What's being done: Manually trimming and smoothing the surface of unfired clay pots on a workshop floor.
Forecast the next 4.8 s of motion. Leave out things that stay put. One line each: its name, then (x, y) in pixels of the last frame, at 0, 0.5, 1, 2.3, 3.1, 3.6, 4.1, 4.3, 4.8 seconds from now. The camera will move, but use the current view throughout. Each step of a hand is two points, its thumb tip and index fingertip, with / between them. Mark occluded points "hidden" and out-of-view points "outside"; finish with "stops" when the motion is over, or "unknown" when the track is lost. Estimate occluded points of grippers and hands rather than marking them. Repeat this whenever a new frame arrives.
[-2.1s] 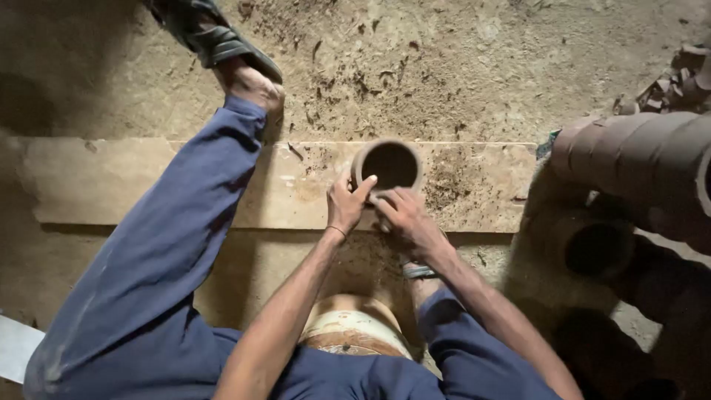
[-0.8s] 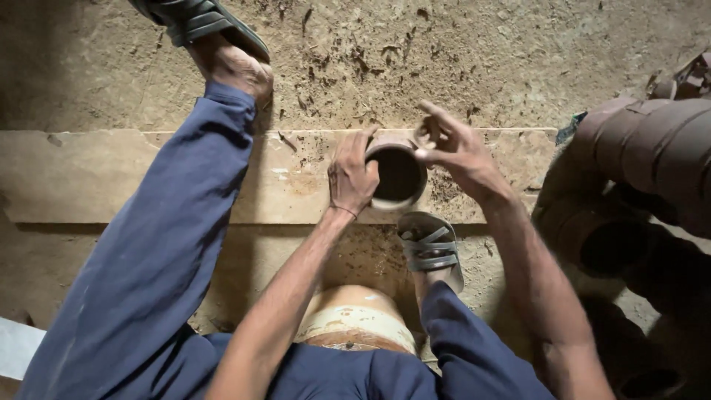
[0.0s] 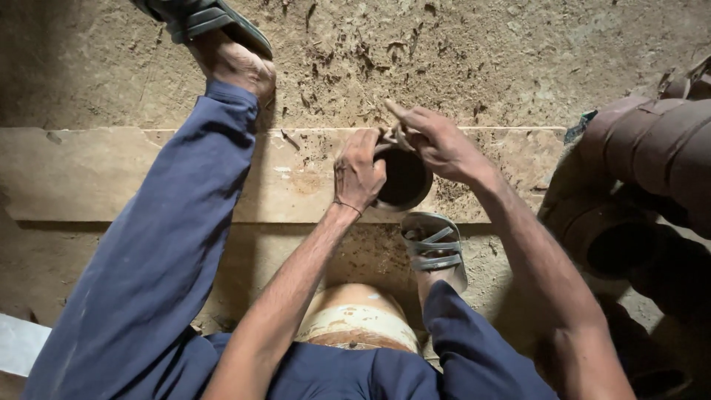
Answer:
round unfired clay pot: (398, 174) (400, 175) (397, 168) (403, 159) (394, 155) (396, 162) stops
ring-shaped scraping tool: (402, 136) (403, 138) (423, 143) (421, 117) (421, 196) (408, 126) (417, 125) (423, 130) (437, 187)
left hand: (373, 158)/(377, 132) (375, 158)/(379, 133) (367, 156)/(379, 126) (373, 147)/(385, 112) (366, 163)/(356, 145) (374, 142)/(388, 117) (382, 144)/(399, 119) (376, 139)/(396, 112) (370, 173)/(350, 157)
right hand: (411, 141)/(388, 118) (401, 151)/(391, 131) (411, 162)/(409, 133) (409, 137)/(406, 106) (416, 201)/(432, 178) (396, 148)/(397, 115) (407, 143)/(411, 111) (411, 146)/(416, 117) (424, 193)/(445, 170)

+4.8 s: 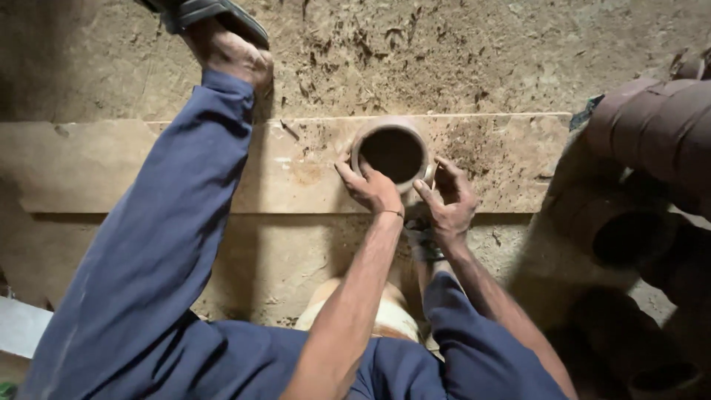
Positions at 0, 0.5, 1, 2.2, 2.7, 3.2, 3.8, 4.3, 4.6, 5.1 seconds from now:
round unfired clay pot: (390, 153) (382, 156) (387, 152) (388, 156) (392, 154) (394, 158) (415, 165) (407, 192) (392, 208) (426, 384)
ring-shaped scraping tool: (430, 178) (401, 127) (428, 173) (452, 165) hidden hidden (536, 246) (574, 322) outside outside
left hand: (362, 168)/(342, 154) (360, 136)/(372, 113) (360, 166)/(344, 151) (366, 164)/(345, 148) (387, 171)/(352, 154) (382, 170)/(351, 157) (399, 188)/(368, 168) (413, 219)/(410, 205) (416, 207)/(389, 195) (335, 369)/(397, 350)
right hand: (416, 184)/(437, 159) (390, 152)/(389, 118) (415, 180)/(435, 154) (444, 169)/(458, 145) (408, 139)/(403, 116) (390, 153)/(383, 138) (532, 250)/(539, 239) (589, 343)/(595, 325) outside outside

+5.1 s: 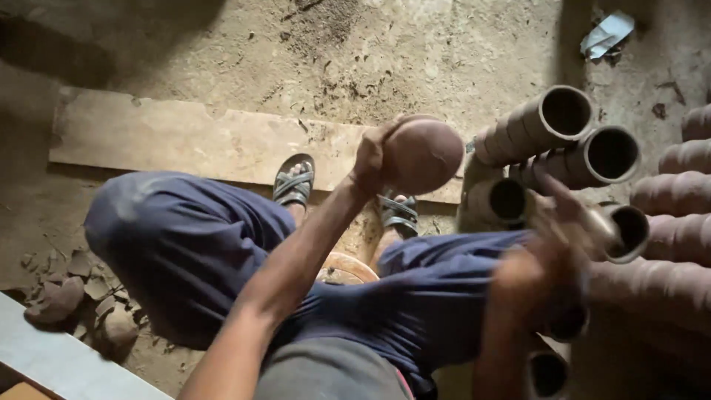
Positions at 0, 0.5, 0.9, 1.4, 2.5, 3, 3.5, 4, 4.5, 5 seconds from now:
round unfired clay pot: (422, 154) (386, 185) (389, 181) (386, 178) (389, 183) (389, 182) (393, 169) (396, 176) stops
ring-shaped scraping tool: (600, 227) (398, 145) (385, 154) (411, 159) (400, 172) (400, 174) (417, 191) (424, 187) (411, 177) (417, 176)
left hand: (387, 123)/(412, 126) (399, 170)/(392, 175) (394, 184)/(386, 199) (389, 202)/(392, 185) (394, 205)/(394, 187) (389, 206)/(395, 183) (396, 195)/(405, 165) (390, 203)/(399, 179) (384, 201)/(410, 172) (388, 196)/(408, 168)
right hand: (583, 251)/(577, 222) (401, 143)/(387, 143) (393, 151)/(376, 158) (400, 168)/(413, 135) (386, 186)/(400, 153) (387, 188)/(401, 155) (408, 198)/(417, 174) (420, 205)/(421, 168) (389, 181)/(413, 154) (396, 192)/(420, 157)

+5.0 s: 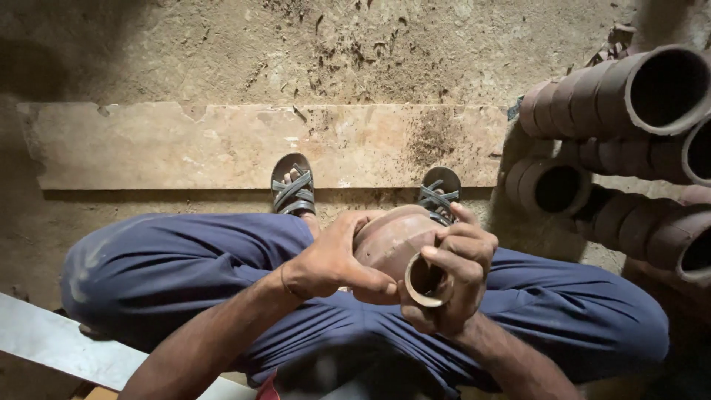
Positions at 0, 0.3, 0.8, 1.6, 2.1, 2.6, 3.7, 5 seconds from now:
round unfired clay pot: (397, 251) (396, 250) (380, 223) (404, 229) (398, 230) (393, 236) (389, 241) (395, 250)
ring-shaped scraping tool: (428, 279) (434, 288) (417, 200) (443, 190) (409, 185) (421, 234) (394, 257) (414, 277)
left hand: (391, 288)/(415, 231) (390, 281)/(409, 216) (400, 277)/(397, 205) (407, 276)/(407, 259) (408, 287)/(404, 271) (410, 280)/(402, 249) (405, 303)/(411, 260) (385, 299)/(404, 264)
right hand: (401, 304)/(430, 248) (411, 279)/(433, 260) (427, 195)/(415, 189) (444, 206)/(437, 166) (427, 181)/(401, 180) (398, 252)/(422, 204) (377, 277)/(390, 231) (382, 275)/(410, 246)

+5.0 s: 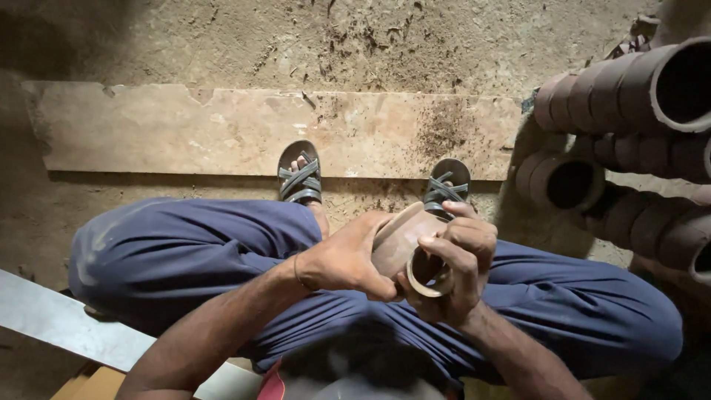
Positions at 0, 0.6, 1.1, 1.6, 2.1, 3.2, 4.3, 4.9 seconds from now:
round unfired clay pot: (409, 242) (398, 231) (403, 236) (382, 211) (377, 207) (384, 210) (392, 204) (387, 202)
ring-shaped scraping tool: (430, 271) (458, 293) (413, 179) (472, 182) (422, 250) (419, 248) (439, 211) (422, 247)
left hand: (398, 293)/(418, 257) (380, 271)/(411, 201) (413, 298)/(409, 284) (346, 184)/(365, 168) (336, 175)/(373, 166) (367, 216)/(377, 165) (346, 163)/(375, 158) (336, 179)/(369, 161)
right hand: (396, 269)/(427, 240) (436, 287)/(450, 261) (415, 194)/(407, 176) (446, 189)/(460, 156) (406, 265)/(426, 227) (408, 261)/(425, 221) (436, 210)/(443, 185) (406, 258)/(432, 224)

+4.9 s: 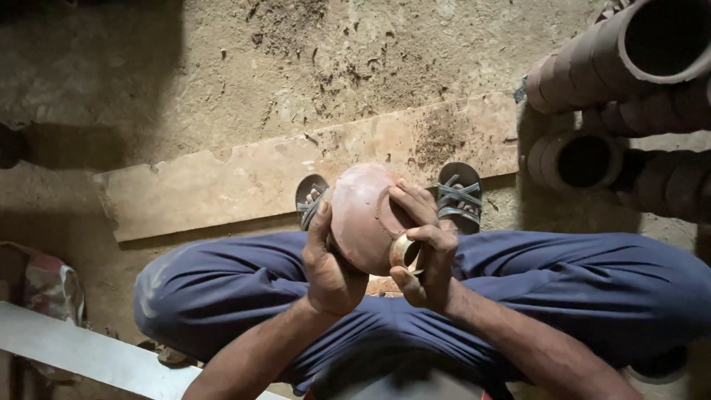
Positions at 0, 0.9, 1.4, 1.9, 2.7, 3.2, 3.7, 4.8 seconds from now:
round unfired clay pot: (370, 219) (375, 226) (368, 219) (368, 212) (381, 217) (376, 235) (354, 284) (514, 284)
ring-shaped scraping tool: (407, 254) (422, 223) (411, 179) (404, 253) (427, 195) (462, 175) hidden hidden
left hand: (321, 207)/(354, 185) (385, 260)/(383, 241) (322, 194)/(355, 177) (312, 188)/(358, 174) (371, 244)/(381, 256) (344, 203)/(380, 203) (397, 250)/(399, 265) unknown
right hand: (394, 267)/(412, 231) (427, 223)/(416, 200) (413, 184)/(407, 172) (385, 274)/(405, 235) (427, 191)/(416, 180) (435, 178)/(441, 158) (478, 375)/(458, 334) (495, 269)/(500, 279)

